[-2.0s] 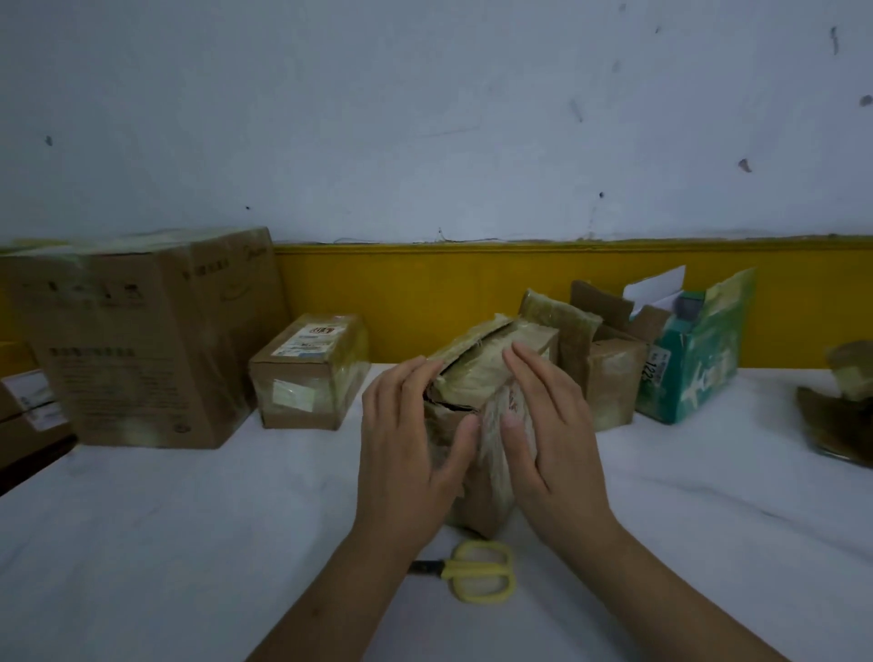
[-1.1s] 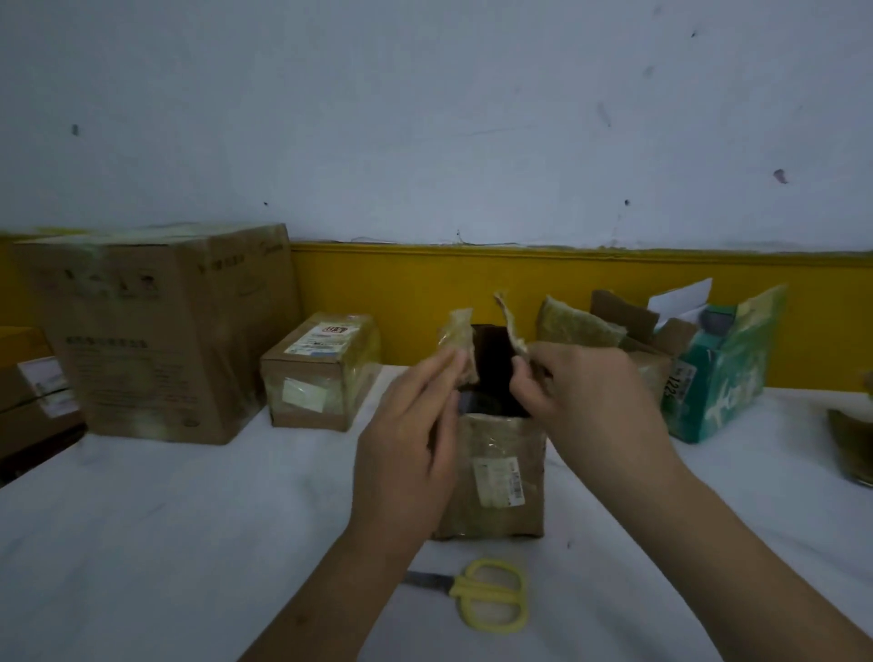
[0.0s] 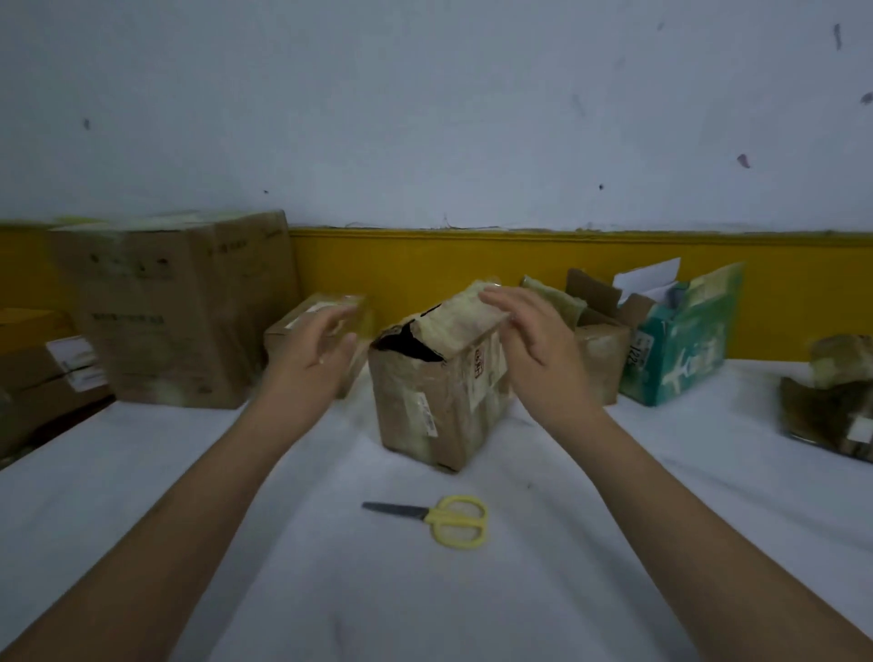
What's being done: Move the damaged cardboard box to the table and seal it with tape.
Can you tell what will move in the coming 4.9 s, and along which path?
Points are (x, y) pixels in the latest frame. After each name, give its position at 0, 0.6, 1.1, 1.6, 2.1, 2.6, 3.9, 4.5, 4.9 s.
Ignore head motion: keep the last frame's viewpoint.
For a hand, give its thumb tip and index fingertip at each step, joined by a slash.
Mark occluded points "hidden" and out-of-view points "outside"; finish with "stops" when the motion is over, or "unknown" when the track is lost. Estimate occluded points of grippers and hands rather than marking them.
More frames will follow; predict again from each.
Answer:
yellow roll of packing tape: hidden outside outside outside (391, 345) (554, 270) (456, 310) stops
left hand: (353, 331)/(363, 307) outside outside (213, 617)/(187, 598) (380, 339)/(363, 322) (508, 346)/(442, 310) (448, 299)/(438, 305) (445, 304)/(447, 274) (448, 300)/(455, 267)
right hand: (510, 318)/(480, 297) (131, 648)/(100, 631) outside (196, 574)/(191, 567) (459, 288)/(456, 293) (543, 182)/(527, 202) (516, 287)/(507, 291) (537, 312)/(533, 318) (533, 323)/(523, 313)

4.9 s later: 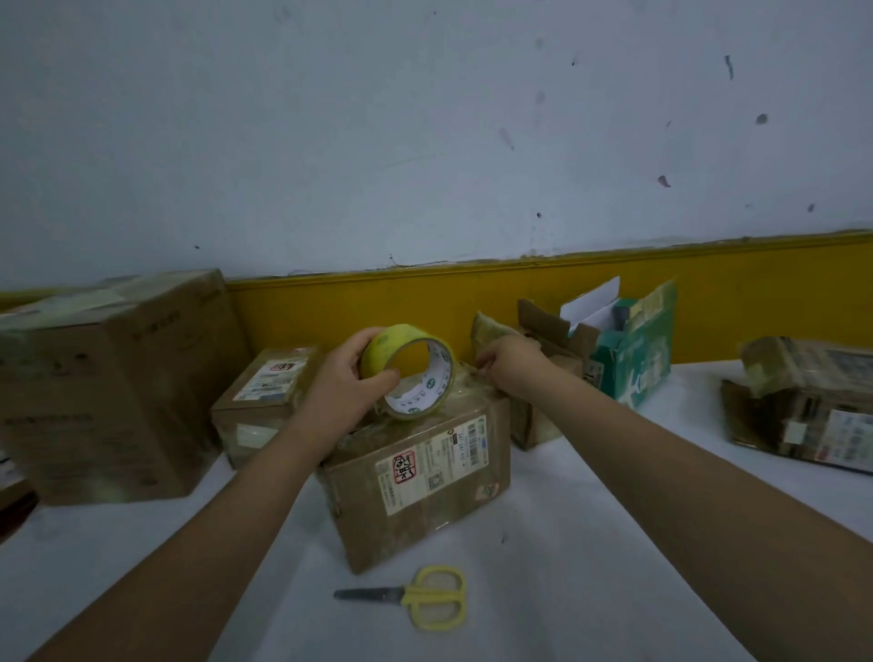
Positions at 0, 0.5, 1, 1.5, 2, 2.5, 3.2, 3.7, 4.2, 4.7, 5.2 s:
damaged cardboard box with red-stamped shipping label: (416, 467) (416, 467) (416, 457) (409, 462) (409, 458) (402, 428) stops
yellow-handled scissors: (409, 595) (409, 595) (409, 595) (409, 595) (409, 595) (405, 598) (491, 506) (336, 391) (487, 480) (449, 493) (507, 545)
yellow roll of packing tape: (408, 371) (422, 372) (228, 460) (284, 521) (319, 513) (393, 513) (407, 523) (415, 538) stops
left hand: (400, 366)/(403, 333) (406, 368)/(402, 321) (253, 430)/(329, 394) (297, 482)/(312, 394) (326, 482)/(303, 415) (383, 463)/(362, 467) (403, 480)/(388, 466) (410, 489)/(404, 486) (409, 489)/(403, 480) (408, 498)/(405, 485) (408, 506)/(412, 492)
right hand: (489, 366)/(479, 354) (465, 373)/(469, 383) (458, 348)/(467, 345) (374, 381)/(407, 361) (316, 441)/(313, 388) (437, 597)/(433, 584) (503, 522)/(500, 516) (330, 399)/(336, 406) (486, 494)/(508, 492) (455, 509)/(457, 508) (536, 536)/(542, 507)

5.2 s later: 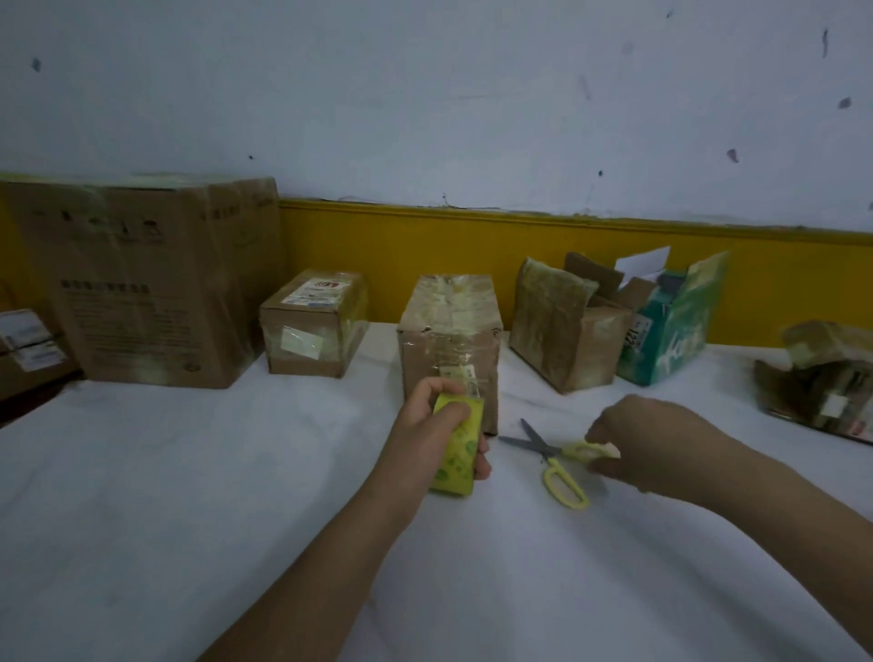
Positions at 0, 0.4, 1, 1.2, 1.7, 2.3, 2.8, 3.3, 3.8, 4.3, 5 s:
damaged cardboard box with red-stamped shipping label: (452, 347) (452, 347) (452, 347) (452, 347) (452, 347) (452, 347) (452, 347) (452, 347) (452, 347) (457, 344) (459, 330)
yellow roll of packing tape: (457, 445) (464, 450) (445, 421) (441, 423) (370, 494) outside outside outside stops
left hand: (464, 406)/(469, 394) (480, 414)/(480, 398) (464, 392)/(458, 353) (457, 390)/(453, 354) (392, 441)/(371, 384) outside outside outside/(252, 653) (395, 386)/(397, 349) (463, 335)/(471, 312) (419, 321)/(393, 297)
right hand: (583, 453)/(586, 433) (464, 389)/(467, 382) (436, 351)/(435, 358) (436, 350)/(435, 358) (373, 407)/(379, 420) outside outside/(277, 617) outside/(300, 567) (509, 355)/(500, 326) (470, 343)/(472, 311) (486, 317)/(543, 271)

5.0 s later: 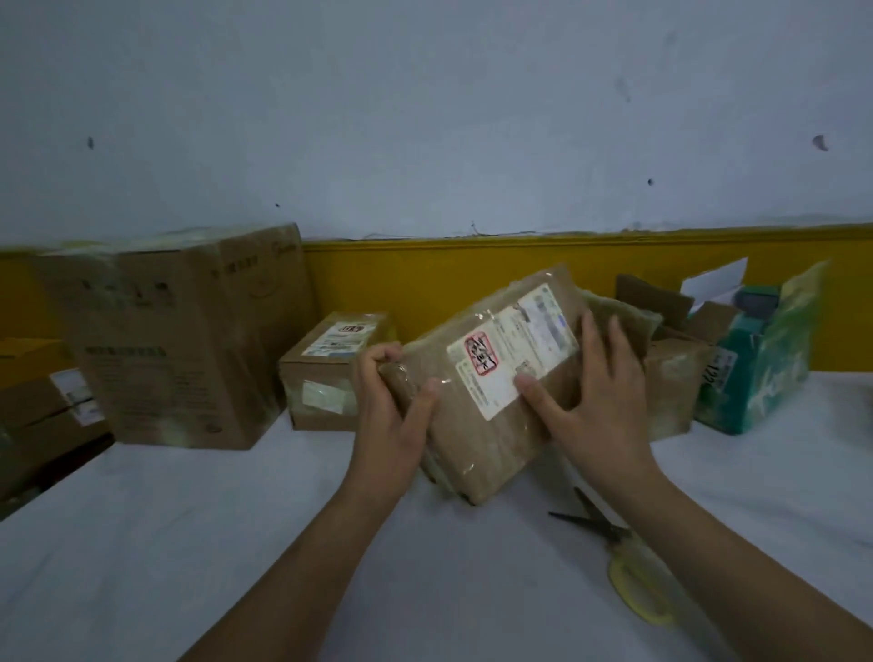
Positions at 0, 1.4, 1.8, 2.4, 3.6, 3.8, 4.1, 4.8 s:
damaged cardboard box with red-stamped shipping label: (491, 382) (509, 422) stops
yellow roll of packing tape: outside outside outside outside (537, 515) (560, 500) (538, 456) (528, 472)
left hand: (439, 380)/(409, 352) (412, 452)/(393, 372) outside outside (528, 432)/(455, 370) (541, 425)/(477, 363) (521, 402)/(488, 352) (525, 425)/(523, 389)
right hand: (521, 369)/(590, 306) (478, 432)/(481, 368) outside outside (467, 303)/(482, 317) (430, 329)/(447, 333) (425, 340)/(437, 342) (416, 396)/(391, 354)

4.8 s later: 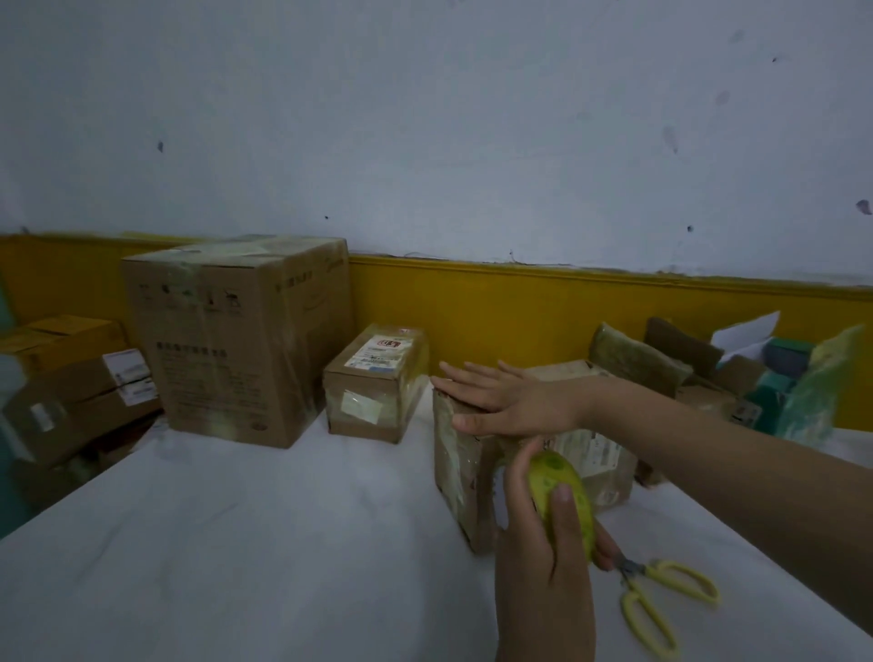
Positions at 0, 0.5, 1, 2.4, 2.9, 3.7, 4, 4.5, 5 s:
damaged cardboard box with red-stamped shipping label: (532, 450) (560, 458) (640, 467) (560, 566) (500, 547) (550, 587) (646, 636) (648, 655) (616, 641)
yellow roll of packing tape: (559, 508) (538, 544) (397, 444) (398, 513) (384, 388) (412, 458) (594, 427) (515, 445) (462, 506)
left hand: (564, 468)/(563, 434) (547, 499)/(528, 451) (465, 483)/(443, 395) (422, 483)/(395, 452) (403, 403)/(431, 411) (381, 437)/(400, 445) (568, 426)/(571, 432) (496, 413)/(509, 409) (462, 472)/(475, 460)
right hand: (458, 424)/(434, 378) (479, 456)/(443, 373) (572, 308)/(567, 334) (558, 456)/(552, 486) (550, 478)/(532, 478) (557, 401)/(533, 418) (639, 462)/(636, 484) (643, 453)/(625, 444) (634, 456)/(607, 475)

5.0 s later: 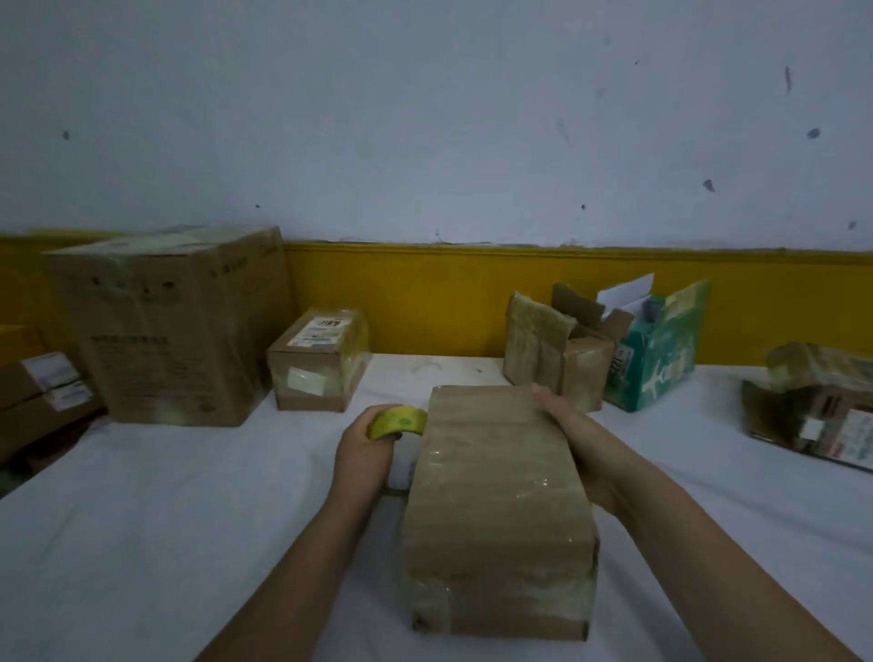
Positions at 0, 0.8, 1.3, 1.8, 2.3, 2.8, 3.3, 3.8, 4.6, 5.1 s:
damaged cardboard box with red-stamped shipping label: (499, 505) (429, 515) (386, 534) (401, 545) (395, 558) stops
yellow-handled scissors: (542, 494) (542, 494) (542, 494) (542, 494) (542, 494) (554, 518) (439, 355) (393, 389) (328, 438) (328, 434)
yellow roll of packing tape: (398, 448) (422, 362) (327, 445) (362, 388) (379, 395) (354, 407) (328, 419) (302, 435) (287, 445) (264, 450)
left hand: (397, 421)/(407, 409) (401, 345)/(397, 350) (323, 420)/(309, 433) (344, 397)/(348, 375) (383, 386)/(379, 363) (394, 373)/(375, 418) (373, 373)/(355, 420) (360, 394)/(346, 429) (335, 393)/(321, 426) (326, 403)/(309, 433)
right hand: (527, 389)/(513, 409) (460, 372)/(441, 380) (459, 371)/(445, 379) (465, 411)/(452, 409) (464, 391)/(462, 406) (534, 528)/(569, 502) (470, 352)/(437, 426) (413, 364)/(379, 455) (344, 405)/(341, 511) (336, 437)/(356, 481)

